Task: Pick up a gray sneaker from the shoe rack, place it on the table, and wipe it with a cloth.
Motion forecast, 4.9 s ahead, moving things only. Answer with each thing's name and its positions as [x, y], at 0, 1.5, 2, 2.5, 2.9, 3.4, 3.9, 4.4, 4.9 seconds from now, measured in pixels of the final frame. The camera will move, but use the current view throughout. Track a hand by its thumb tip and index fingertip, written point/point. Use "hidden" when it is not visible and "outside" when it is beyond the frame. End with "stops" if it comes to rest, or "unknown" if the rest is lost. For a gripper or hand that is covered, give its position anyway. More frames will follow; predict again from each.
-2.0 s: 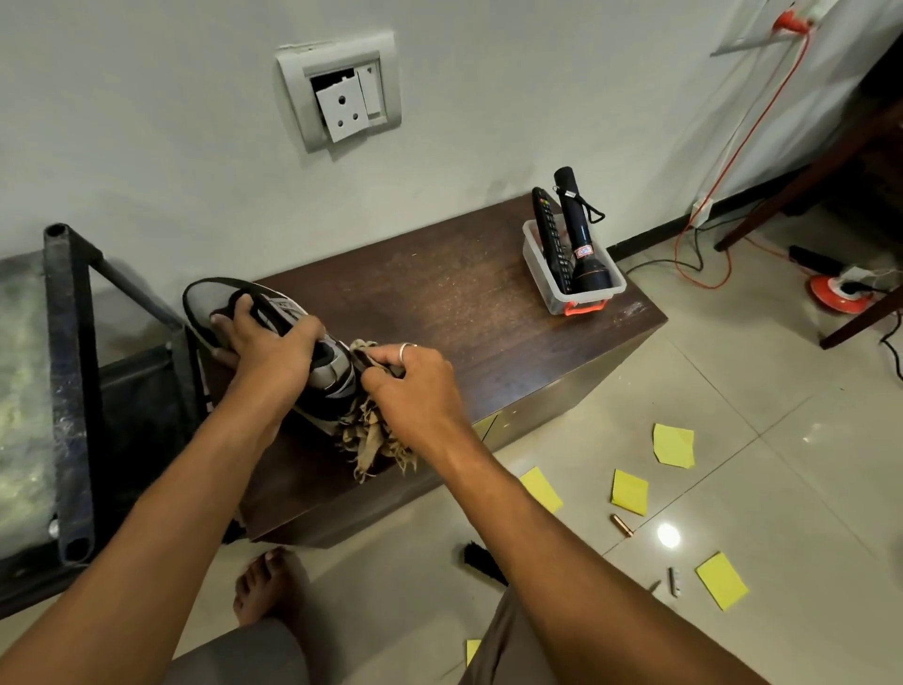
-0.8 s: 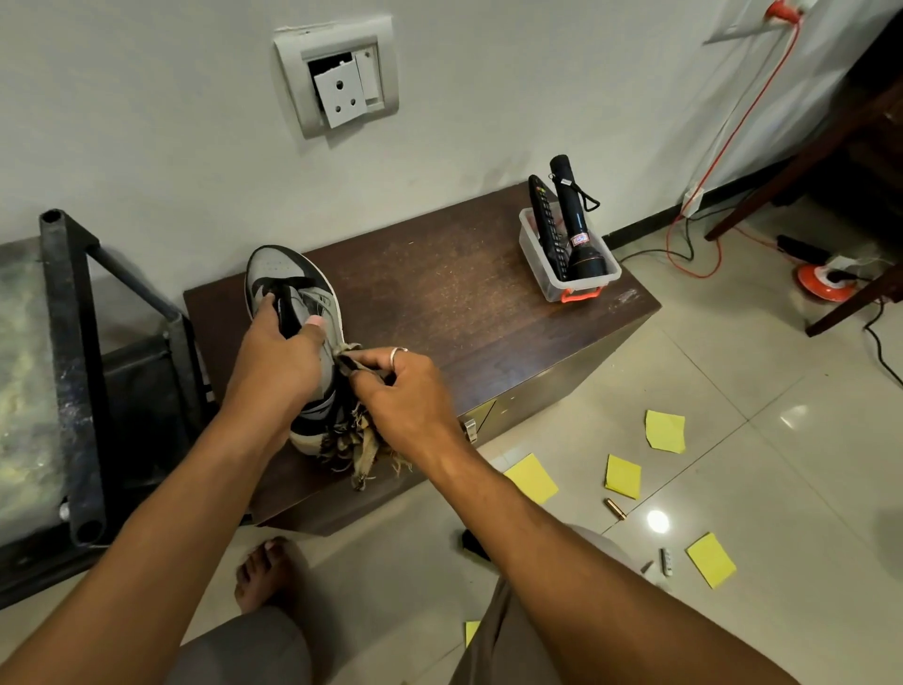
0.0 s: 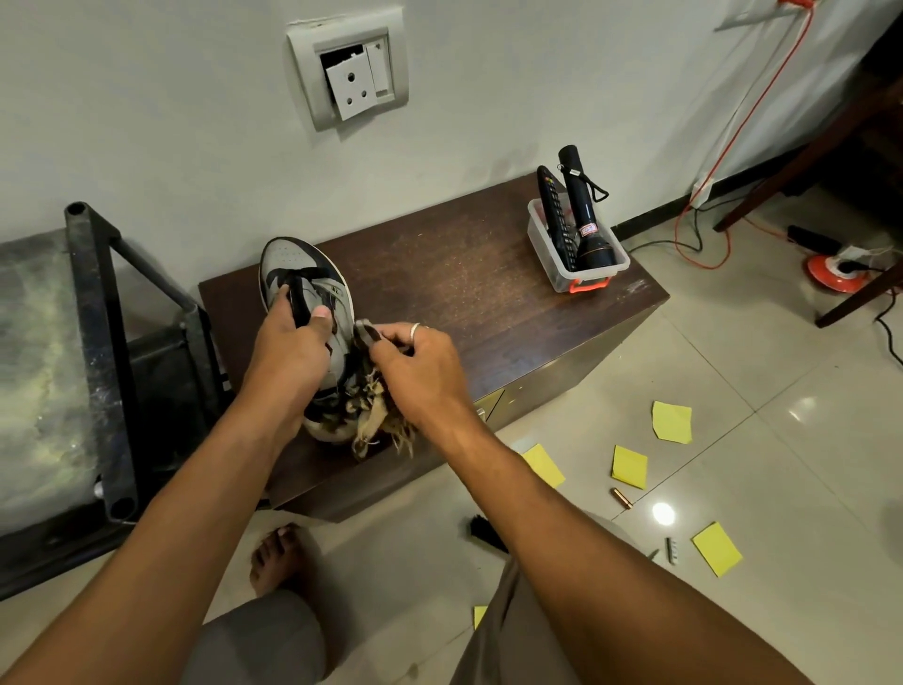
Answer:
striped fringed cloth: [370, 404] [372, 410] [367, 424] [352, 463] [343, 440] [345, 441] [353, 449] [384, 443] [404, 422]
left hand: [320, 299]/[300, 281] [306, 297]/[300, 283] [306, 297]/[299, 280] [309, 296]/[300, 279] [309, 296]/[300, 279] [307, 297]/[300, 280] [309, 299]/[299, 277] [315, 292]/[291, 275] [368, 379]/[294, 345]
right hand: [373, 342]/[358, 339] [378, 356]/[359, 354] [378, 378]/[370, 360] [367, 397]/[361, 384] [354, 402]/[348, 372] [359, 406]/[354, 375] [368, 409]/[360, 383] [384, 391]/[365, 384] [409, 367]/[391, 358]

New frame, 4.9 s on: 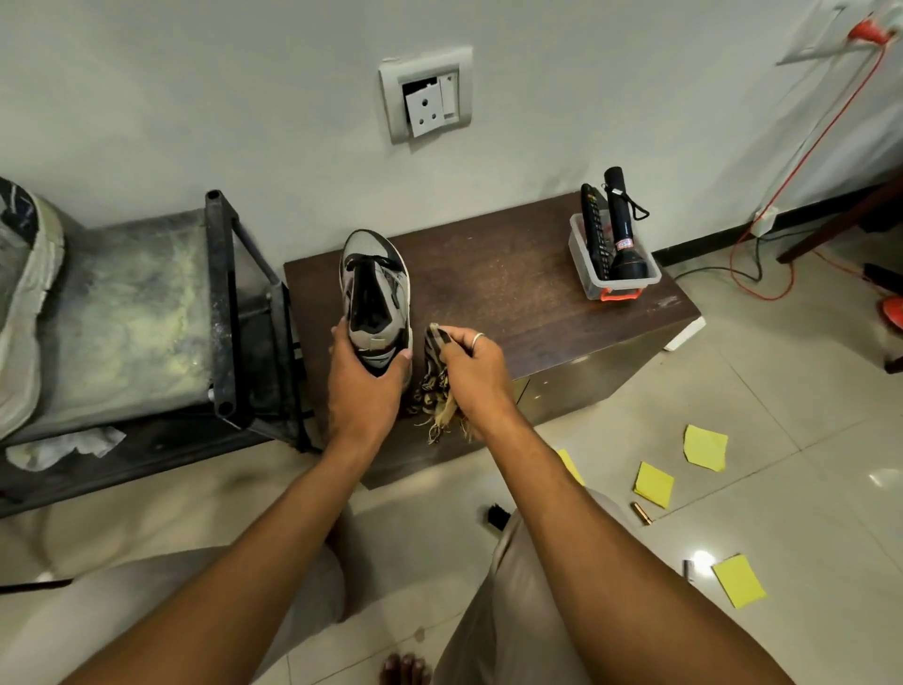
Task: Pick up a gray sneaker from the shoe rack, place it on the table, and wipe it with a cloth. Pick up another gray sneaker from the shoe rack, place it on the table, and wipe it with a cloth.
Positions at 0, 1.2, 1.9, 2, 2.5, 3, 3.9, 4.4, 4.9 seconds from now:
gray sneaker with black toe trim: [375, 302] [124, 283] [109, 291] [100, 297] [108, 315] stops
gray sneaker with black laces: [23, 304] [23, 304] [23, 304] [23, 304] [2, 299] [13, 296] [269, 173] [400, 339] [410, 346]
striped fringed cloth: [435, 388] [249, 435] [175, 410] [168, 416] [161, 419] [174, 413] [407, 337] [468, 375] [449, 396]
left hand: [409, 348]/[353, 315] outside [67, 368]/outside [62, 370]/outside outside outside [47, 112]/[1, 79] [402, 345]/[368, 328] [447, 326]/[410, 310]
right hand: [444, 342]/[430, 333] [251, 382]/[194, 355] [172, 356]/[130, 344] [165, 359]/[125, 346] [146, 362]/[136, 341] [178, 351]/[158, 337] [424, 281]/[401, 280] [488, 352]/[458, 331] [450, 360]/[444, 332]

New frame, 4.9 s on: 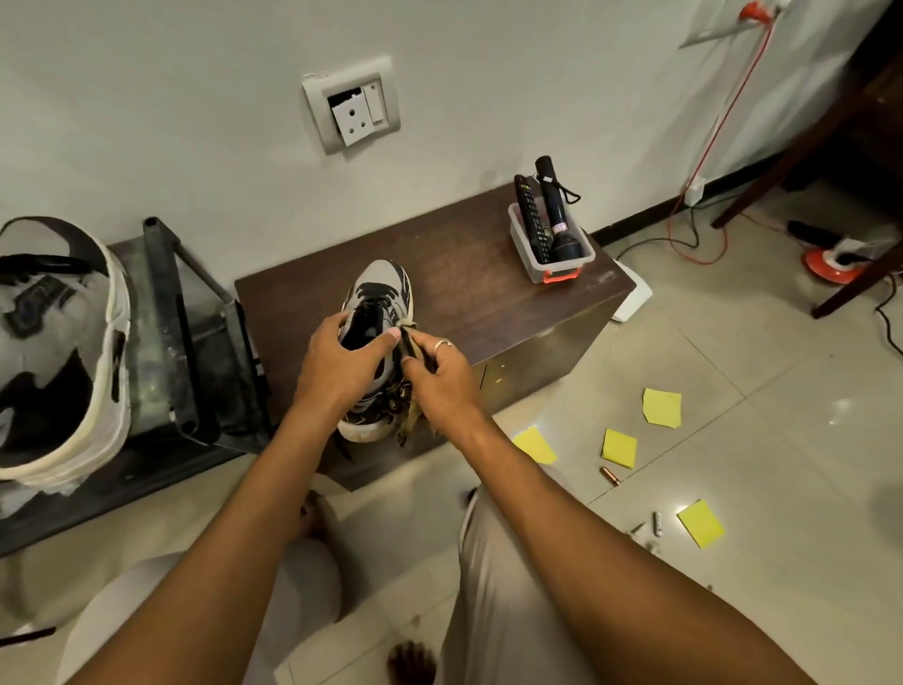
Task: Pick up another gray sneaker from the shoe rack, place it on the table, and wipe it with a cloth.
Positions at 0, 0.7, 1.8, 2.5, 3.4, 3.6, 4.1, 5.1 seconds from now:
gray sneaker with black laces: [374, 347] [370, 348] [360, 346] [359, 346] [357, 345] [359, 346] [359, 346] [352, 347]
striped fringed cloth: [408, 388] [395, 363] [384, 372] [410, 345] [405, 371] [403, 339] [414, 352] [396, 377]
left hand: [396, 323]/[363, 312] [368, 317]/[373, 316] [347, 317]/[358, 315] [356, 316]/[357, 311] [350, 316]/[348, 310] [354, 314]/[349, 310] [352, 314]/[347, 313] [341, 316]/[335, 314]
right hand: [404, 355]/[397, 329] [393, 329]/[378, 319] [377, 338]/[359, 328] [400, 308]/[381, 300] [391, 341]/[365, 335] [400, 306]/[378, 294] [401, 319]/[372, 313] [389, 345]/[358, 338]

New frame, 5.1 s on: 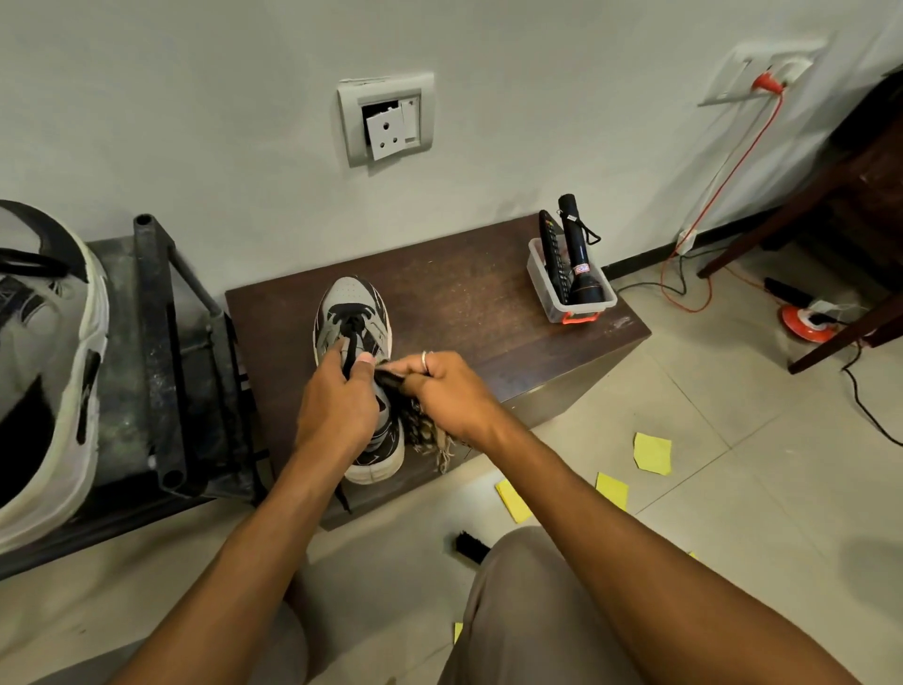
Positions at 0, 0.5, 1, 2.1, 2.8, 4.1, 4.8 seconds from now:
striped fringed cloth: [416, 421] [412, 447] [400, 452] [400, 390] [424, 421] [427, 412] [416, 371]
right hand: [410, 383]/[375, 373] [408, 399]/[381, 384] [402, 414]/[378, 395] [384, 348]/[363, 343] [397, 385]/[377, 386] [405, 376]/[376, 370] [407, 339]/[380, 339]

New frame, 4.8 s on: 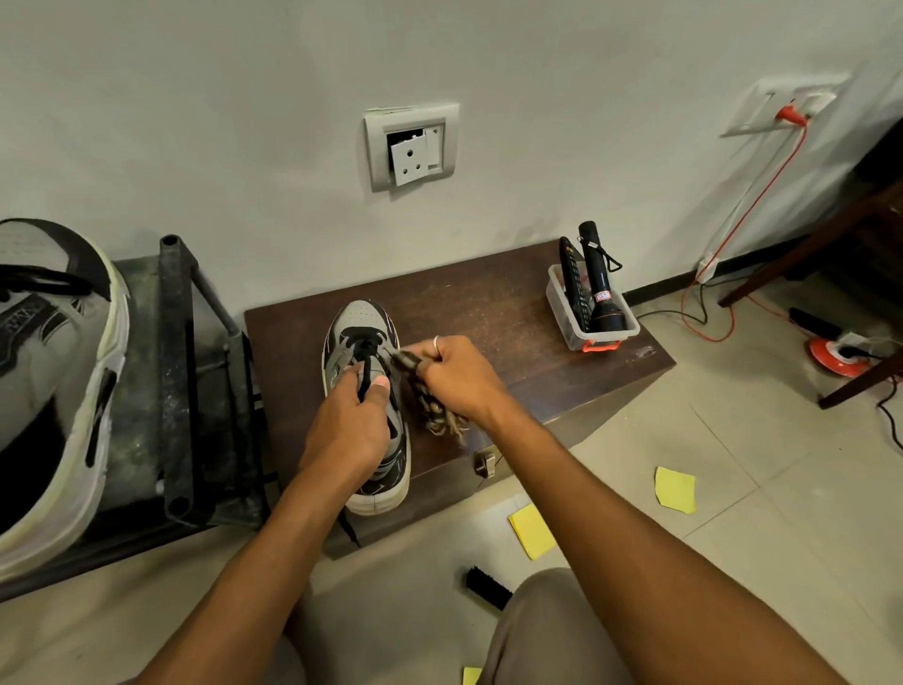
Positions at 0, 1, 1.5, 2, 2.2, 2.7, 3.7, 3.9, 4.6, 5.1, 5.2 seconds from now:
striped fringed cloth: [432, 400] [423, 441] [404, 421] [407, 407] [414, 434] [400, 422] [408, 405] [395, 412] [411, 438] [432, 497] [435, 472]
left hand: [376, 368]/[366, 363] [377, 369]/[356, 346] [377, 368]/[371, 354] [369, 371]/[370, 360] [368, 368]/[369, 359] [361, 373]/[365, 359] [360, 372]/[363, 362] stops
right hand: [423, 366]/[396, 365] [416, 395]/[384, 385] [402, 379]/[378, 359] [410, 369]/[383, 347] [408, 390]/[375, 375] [403, 394]/[376, 368] [423, 369]/[399, 349] [398, 374]/[374, 358] [402, 376]/[386, 376] [421, 444]/[400, 455] [434, 423]/[407, 427]

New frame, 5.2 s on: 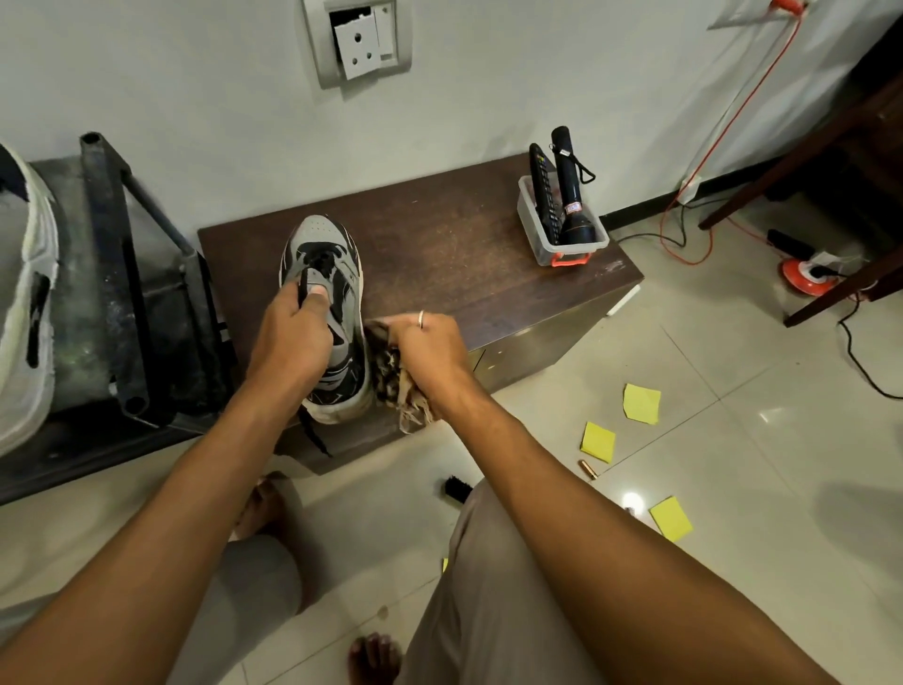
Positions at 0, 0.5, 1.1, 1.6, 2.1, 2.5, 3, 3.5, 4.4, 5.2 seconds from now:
striped fringed cloth: [395, 379] [391, 410] [346, 419] [342, 416] [360, 410] [371, 432] [375, 433] [366, 448] [358, 438] [326, 403]
right hand: [393, 333]/[365, 335] [389, 357]/[363, 360] [371, 361]/[354, 353] [367, 368]/[351, 336] [370, 374]/[353, 346] [379, 368]/[359, 364] [381, 369]/[364, 374] [372, 382]/[358, 379] [363, 387]/[345, 373] [345, 362]/[333, 337]

